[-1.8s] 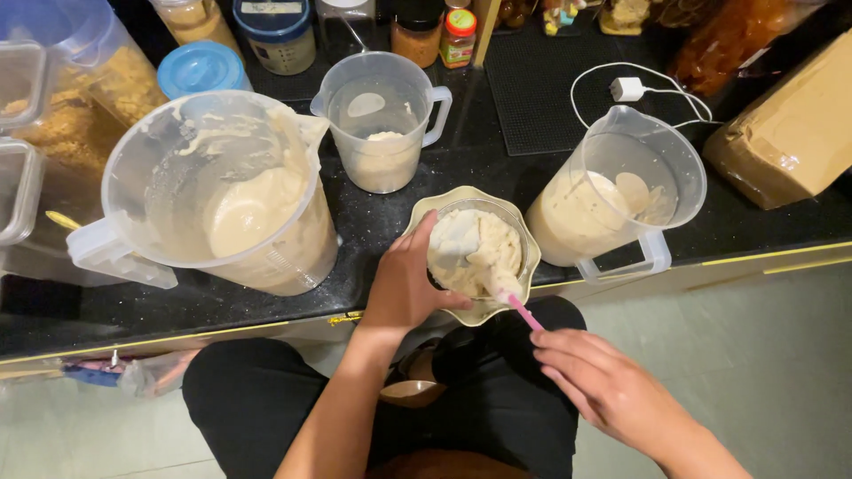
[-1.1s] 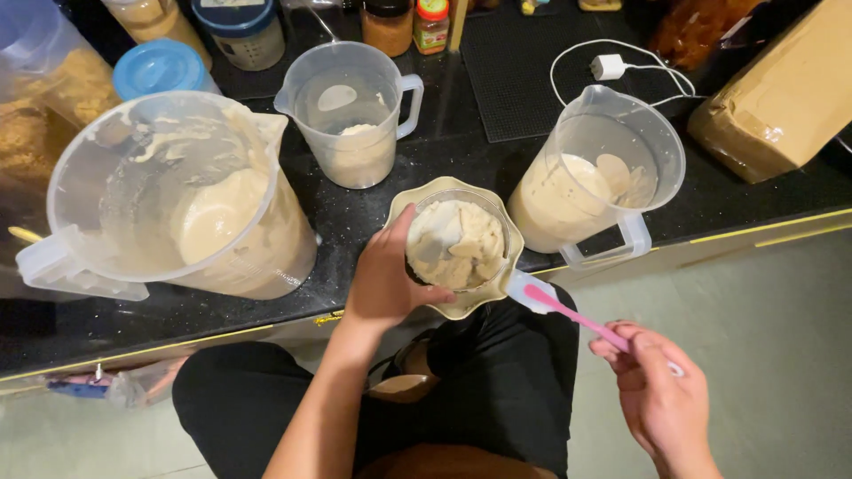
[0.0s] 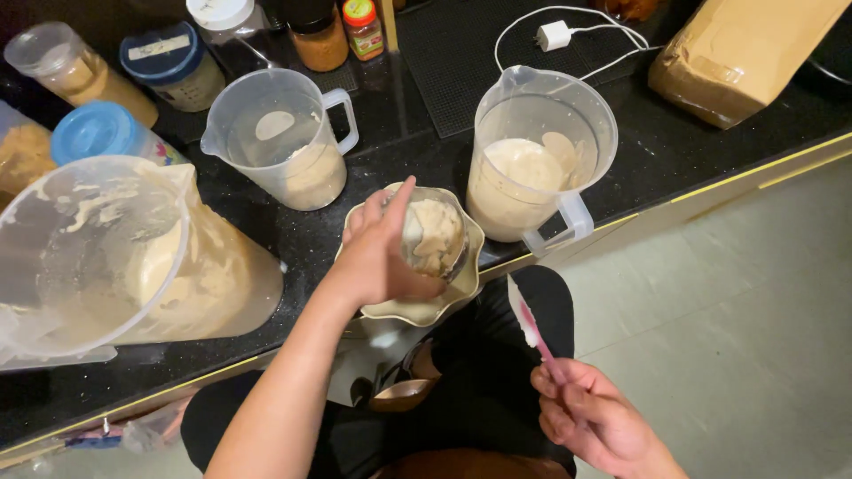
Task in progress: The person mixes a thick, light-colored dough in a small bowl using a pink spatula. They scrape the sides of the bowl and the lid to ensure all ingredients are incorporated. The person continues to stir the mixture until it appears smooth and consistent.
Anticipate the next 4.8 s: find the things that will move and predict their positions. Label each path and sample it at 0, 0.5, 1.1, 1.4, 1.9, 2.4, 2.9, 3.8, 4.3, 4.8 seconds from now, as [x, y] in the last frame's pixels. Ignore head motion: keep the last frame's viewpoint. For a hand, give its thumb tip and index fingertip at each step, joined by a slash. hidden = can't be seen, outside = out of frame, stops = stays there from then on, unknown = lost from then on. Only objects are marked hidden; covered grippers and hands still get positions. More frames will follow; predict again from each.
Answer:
pink silicone spatula: [542, 347] [512, 324] [449, 278] [434, 278] [432, 280] [430, 280] [437, 301] [449, 278] [431, 309] [453, 277]
round metal sieve with dough: [419, 237] [391, 223] [385, 229] [384, 227] [382, 229] [381, 226] [375, 225] [382, 235] [395, 238] [393, 250]
left hand: [443, 292]/[411, 179] [384, 256]/[357, 167] [335, 254]/[389, 179] [337, 248]/[390, 191] [339, 246]/[388, 193] [341, 246]/[388, 187] [338, 239]/[385, 184] [336, 260]/[384, 199] [361, 263]/[391, 187] [346, 281]/[398, 206]
right hand: [565, 394]/[547, 375] [540, 350]/[504, 354] [444, 300]/[423, 304] [429, 298]/[412, 301] [418, 308]/[410, 307] [414, 322]/[409, 314] [433, 328]/[421, 341] [449, 297]/[429, 311] [431, 336]/[413, 347] [450, 297]/[434, 310]

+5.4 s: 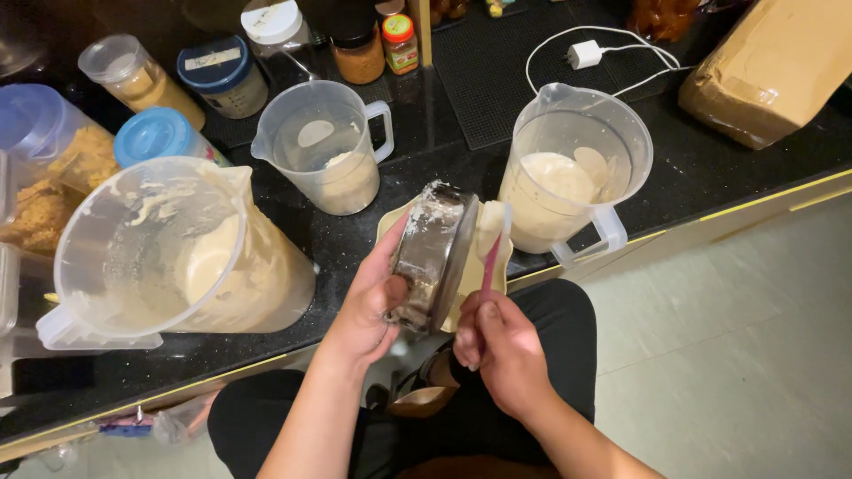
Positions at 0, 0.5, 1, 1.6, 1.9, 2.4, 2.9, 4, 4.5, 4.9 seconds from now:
pink silicone spatula: [487, 279] [550, 273] [654, 184] [645, 183] [644, 183] [468, 256] [460, 256] [467, 266] [473, 260] [486, 272]
left hand: [412, 283]/[429, 209] [437, 284]/[405, 207] [477, 292]/[428, 196] [474, 300]/[453, 219] [458, 286]/[444, 233] [442, 297]/[382, 214] [421, 280]/[370, 213] [423, 313]/[374, 207] [460, 344]/[424, 230] [457, 302]/[398, 220]
right hand: [484, 305]/[464, 314] [556, 307]/[525, 298] [686, 215]/[675, 192] [670, 215]/[661, 186] [678, 216]/[670, 191] [498, 285]/[492, 263] [478, 273]/[475, 255] [504, 308]/[486, 272] [519, 290]/[480, 256] [520, 308]/[495, 273]

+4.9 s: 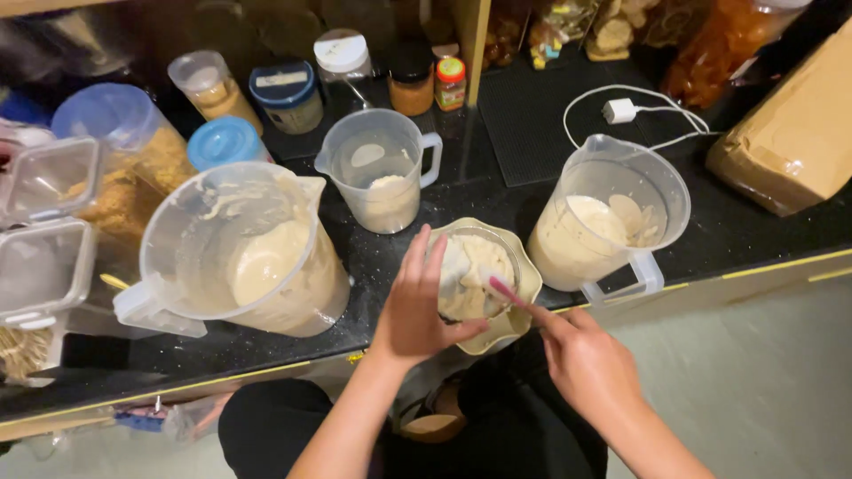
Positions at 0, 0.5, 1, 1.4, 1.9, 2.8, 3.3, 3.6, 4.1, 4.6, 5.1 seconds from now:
pink silicone spatula: [516, 299] [508, 279] [497, 284] [486, 307] [513, 287] [499, 304] [515, 293] [529, 294] [533, 289] [520, 296] [531, 285]
right hand: [547, 337]/[525, 301] [515, 281]/[508, 274] [495, 297]/[486, 283] [484, 322]/[471, 316] [506, 292]/[499, 286] [493, 306]/[488, 303] [521, 294]/[514, 294] [527, 291]/[523, 291] [531, 287]/[527, 287] [518, 304]/[514, 304] [525, 290]/[522, 288]

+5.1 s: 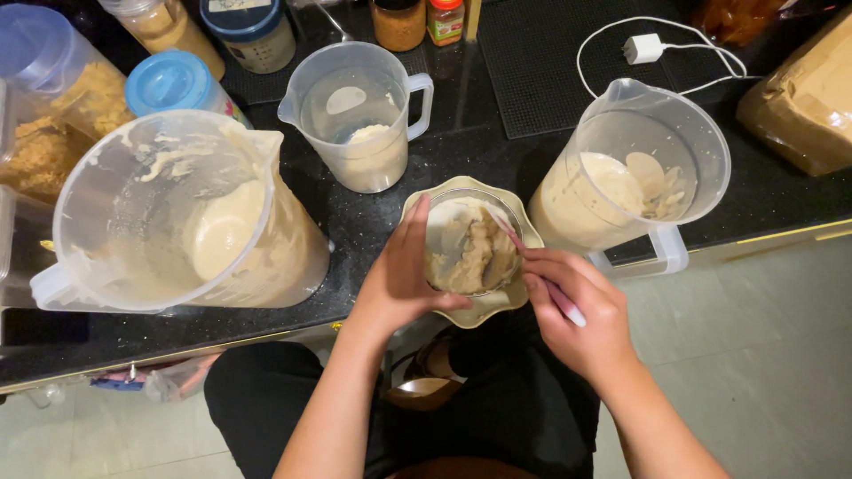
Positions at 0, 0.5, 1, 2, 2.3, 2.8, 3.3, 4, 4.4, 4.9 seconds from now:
pink silicone spatula: [532, 263] [507, 301] [529, 262] [472, 297] [471, 305] [483, 313] [482, 305] [472, 263] [504, 258] [476, 286]
left hand: [474, 313]/[424, 198] [470, 310]/[424, 199] [468, 312]/[424, 198] [463, 305]/[423, 201] [462, 308]/[425, 200] [463, 307]/[423, 200] [458, 305]/[422, 198] [455, 309]/[424, 196] [459, 305]/[423, 200] [460, 312]/[423, 206]
right hand: [525, 269]/[521, 267] [499, 304]/[493, 300] [521, 268]/[518, 263] [469, 317]/[452, 305] [465, 320]/[449, 306] [469, 320]/[466, 322] [468, 311]/[468, 315] [465, 277]/[458, 268] [494, 271]/[486, 261] [468, 291]/[459, 292]

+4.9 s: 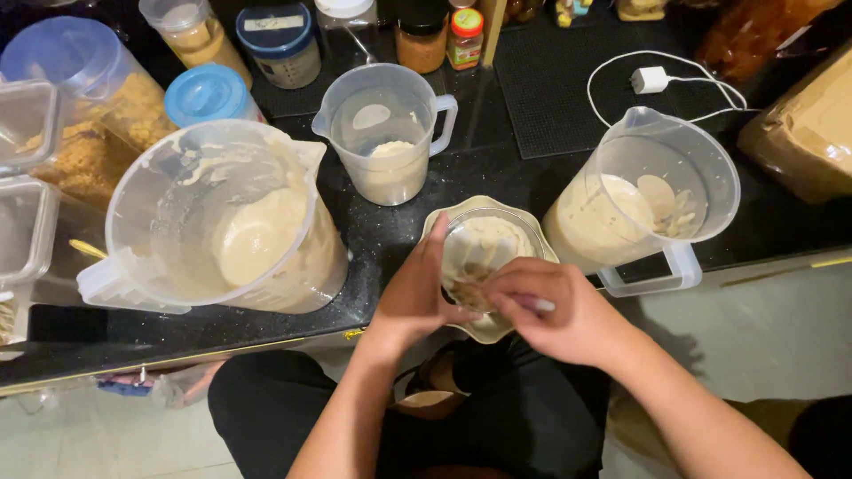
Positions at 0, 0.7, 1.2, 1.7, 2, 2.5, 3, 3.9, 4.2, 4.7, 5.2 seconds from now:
pink silicone spatula: [499, 294] [501, 315] [531, 294] [555, 269] [543, 304] [536, 283] [503, 285] [539, 306] [530, 294] [503, 305] [537, 282]
right hand: [491, 298]/[483, 299] [493, 327]/[482, 321] [537, 290]/[529, 297] [550, 270]/[540, 273] [537, 301]/[530, 304] [534, 288]/[523, 287] [493, 291]/[490, 288] [532, 305]/[522, 308] [522, 295]/[514, 292] [491, 305]/[486, 305] [539, 280]/[526, 282]

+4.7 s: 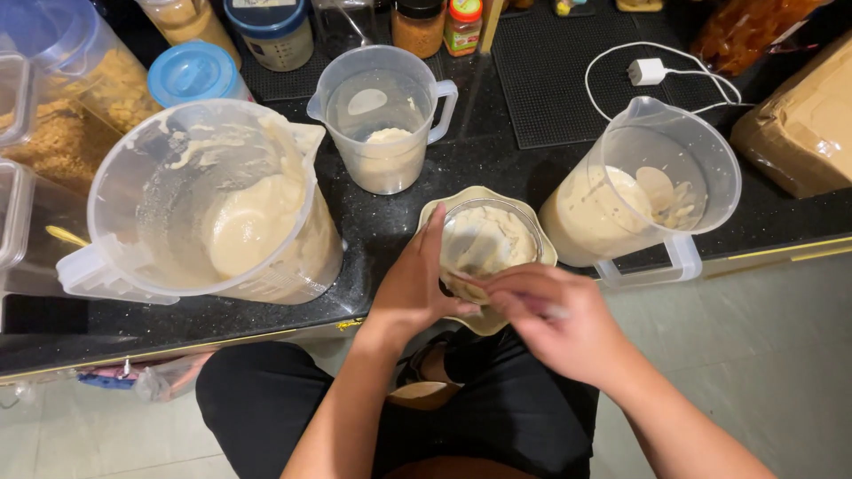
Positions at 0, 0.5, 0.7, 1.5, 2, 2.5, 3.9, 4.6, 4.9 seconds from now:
pink silicone spatula: [506, 295] [540, 272] [540, 281] [545, 265] [523, 251] [514, 272] [527, 266] [511, 292] [513, 264]
right hand: [494, 295]/[488, 295] [541, 271]/[529, 272] [540, 277]/[532, 278] [534, 260]/[524, 258] [517, 265]/[506, 257] [514, 259]/[504, 269] [522, 276]/[516, 270] [516, 285]/[505, 295] [507, 265]/[499, 266]

